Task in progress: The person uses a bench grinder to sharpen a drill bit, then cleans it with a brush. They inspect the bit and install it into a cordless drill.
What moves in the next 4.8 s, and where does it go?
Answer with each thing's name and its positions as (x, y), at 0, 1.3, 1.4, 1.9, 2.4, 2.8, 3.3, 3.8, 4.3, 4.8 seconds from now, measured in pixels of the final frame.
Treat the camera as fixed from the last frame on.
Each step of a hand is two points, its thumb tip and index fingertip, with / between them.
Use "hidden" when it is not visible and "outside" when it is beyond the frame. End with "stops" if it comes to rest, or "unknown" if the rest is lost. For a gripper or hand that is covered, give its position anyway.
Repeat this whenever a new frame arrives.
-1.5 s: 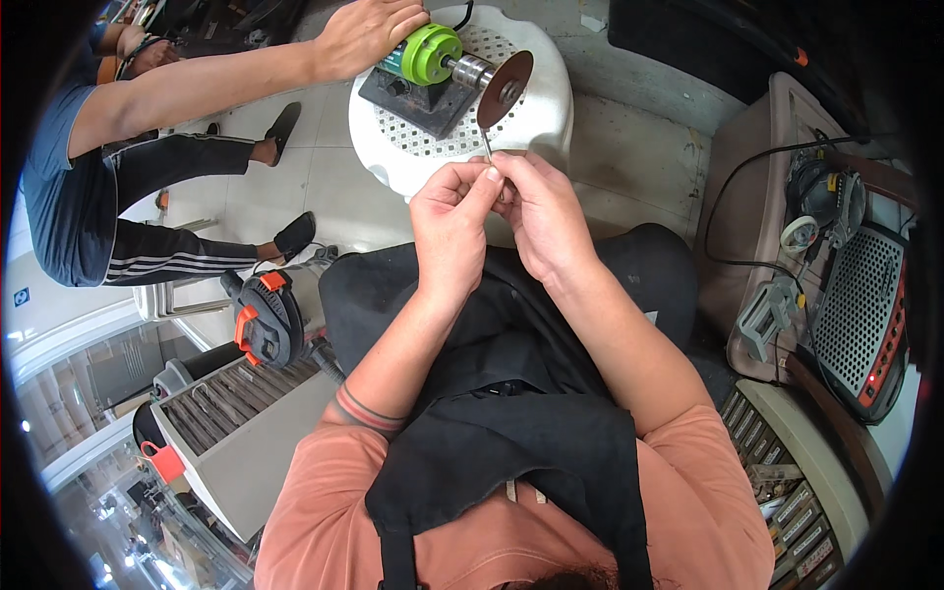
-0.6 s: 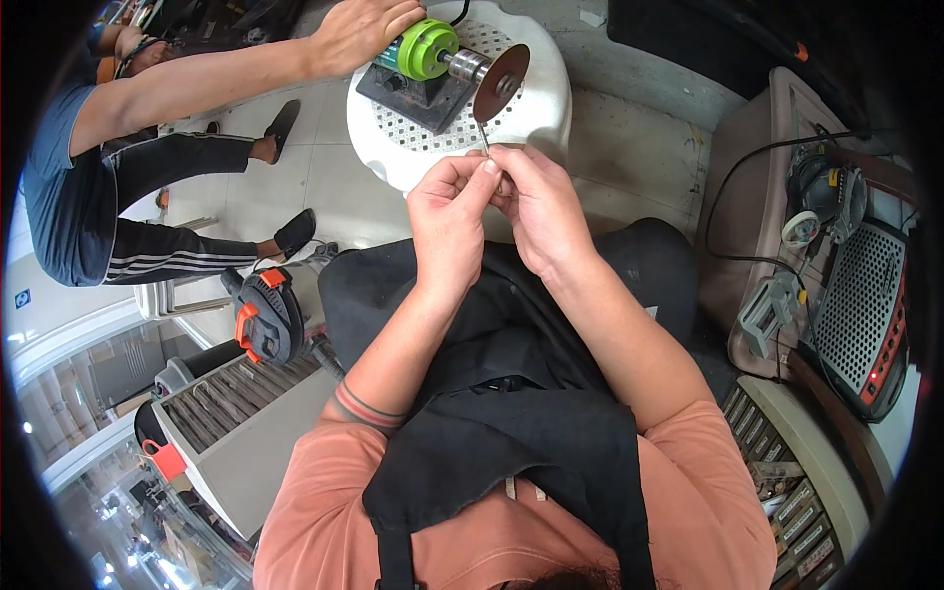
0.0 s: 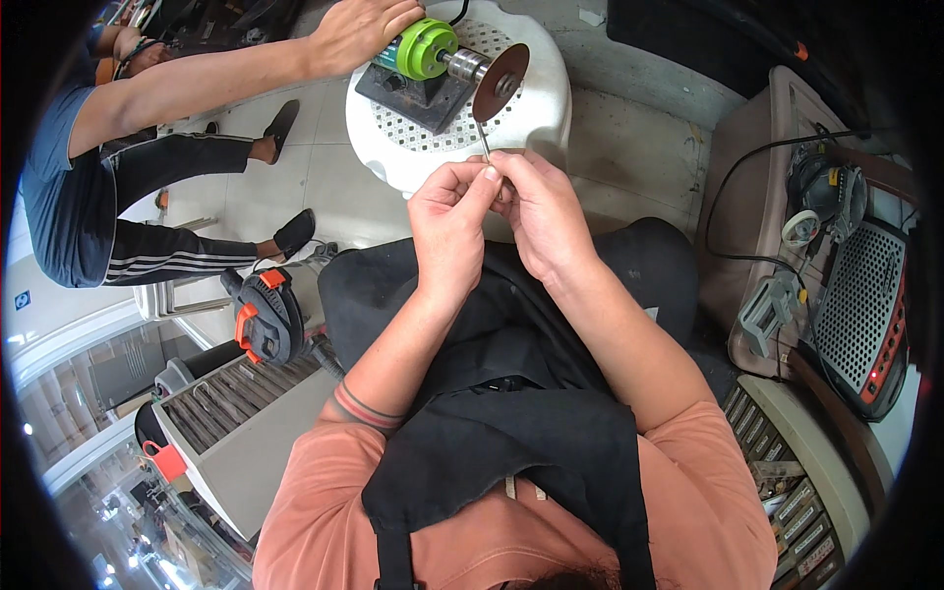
left hand: (492, 169)/(498, 177) (490, 167)/(497, 173) (490, 166)/(498, 172) (492, 165)/(498, 166) (490, 168)/(498, 176) (492, 168)/(499, 173) (493, 164)/(499, 163) (492, 161)/(499, 157) unknown

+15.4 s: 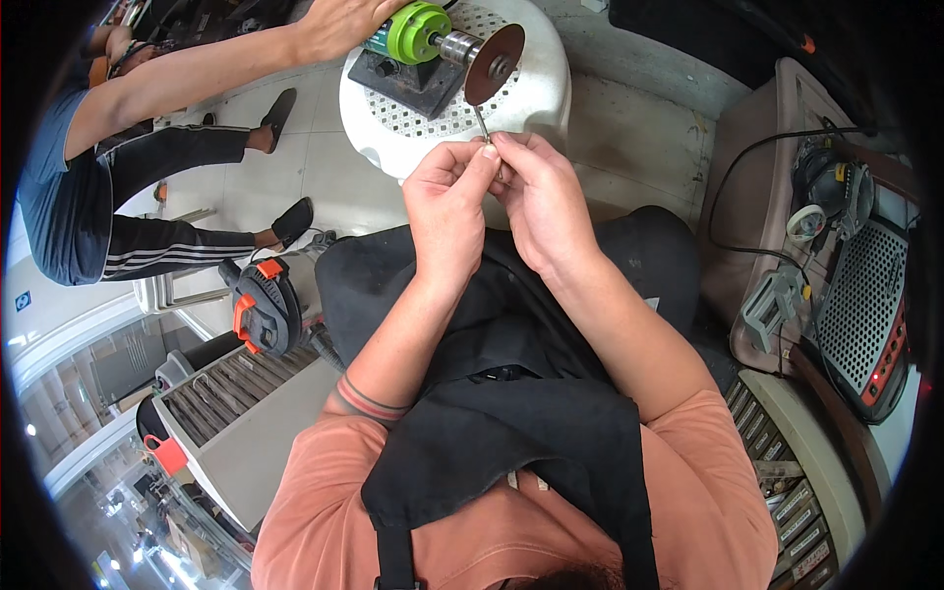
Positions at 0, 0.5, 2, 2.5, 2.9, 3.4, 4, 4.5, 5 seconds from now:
metal twist drill bit: (487, 137) (466, 167) (468, 137) (467, 135) (466, 135) (469, 134) (477, 227) (517, 231) (505, 205)
left hand: (491, 148)/(498, 151) (466, 182)/(477, 182) (460, 155)/(467, 151) (457, 151)/(465, 148) (457, 149)/(466, 145) (458, 147)/(469, 140) (386, 89)/(376, 68) (398, 72)/(391, 86) (399, 72)/(391, 93)
right hand: (504, 133)/(496, 144) (478, 164)/(466, 168) (477, 140)/(467, 141) (477, 139)/(467, 139) (475, 135)/(467, 137) (475, 134)/(466, 135) (477, 238)/(474, 229) (514, 246)/(527, 238) (511, 217)/(523, 201)

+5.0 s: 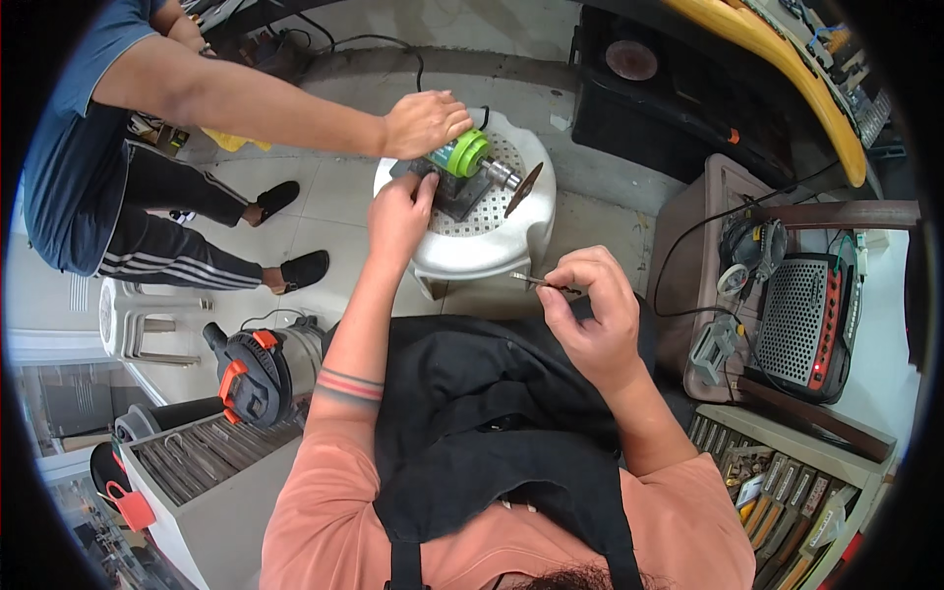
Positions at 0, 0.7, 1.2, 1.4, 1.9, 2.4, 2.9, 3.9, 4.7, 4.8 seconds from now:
metal twist drill bit: (547, 283) (801, 158) hidden hidden hidden hidden hidden hidden hidden hidden
left hand: (433, 179)/(419, 195) (352, 475)/(345, 468) unknown
right hand: (547, 292)/(562, 279) (819, 176)/(790, 150) unknown

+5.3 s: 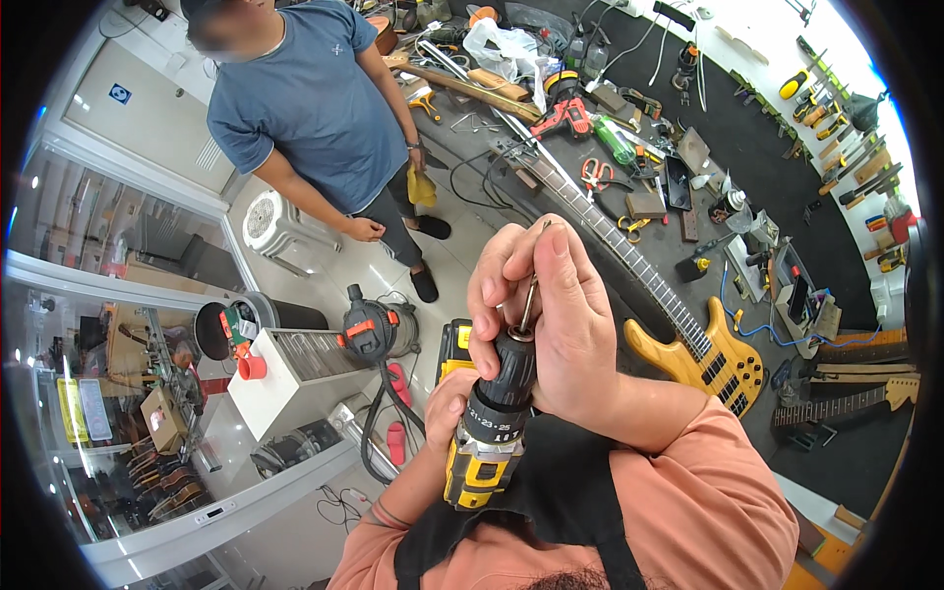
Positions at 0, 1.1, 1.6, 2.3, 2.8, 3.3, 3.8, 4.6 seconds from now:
metal twist drill bit: (533, 286) (541, 286) (541, 306) (541, 285) (525, 281) (517, 280) (553, 295) (569, 307)
yellow and black cordless drill: (488, 429) (494, 430) (489, 444) (497, 441) (489, 438) (482, 437) (468, 445) (436, 422)
left hand: (452, 399)/(482, 380) (449, 401)/(493, 381) (440, 419)/(492, 392) (452, 415)/(496, 384) (434, 411)/(497, 381) (431, 412)/(483, 386) (496, 456)/(496, 417) (443, 470)/(497, 445)
right hand: (563, 226)/(519, 272) (584, 256)/(525, 274) (554, 293)/(535, 309) (594, 298)/(511, 292) (528, 386)/(484, 340) (534, 386)/(456, 331) (596, 296)/(516, 283) (581, 311)/(572, 322)

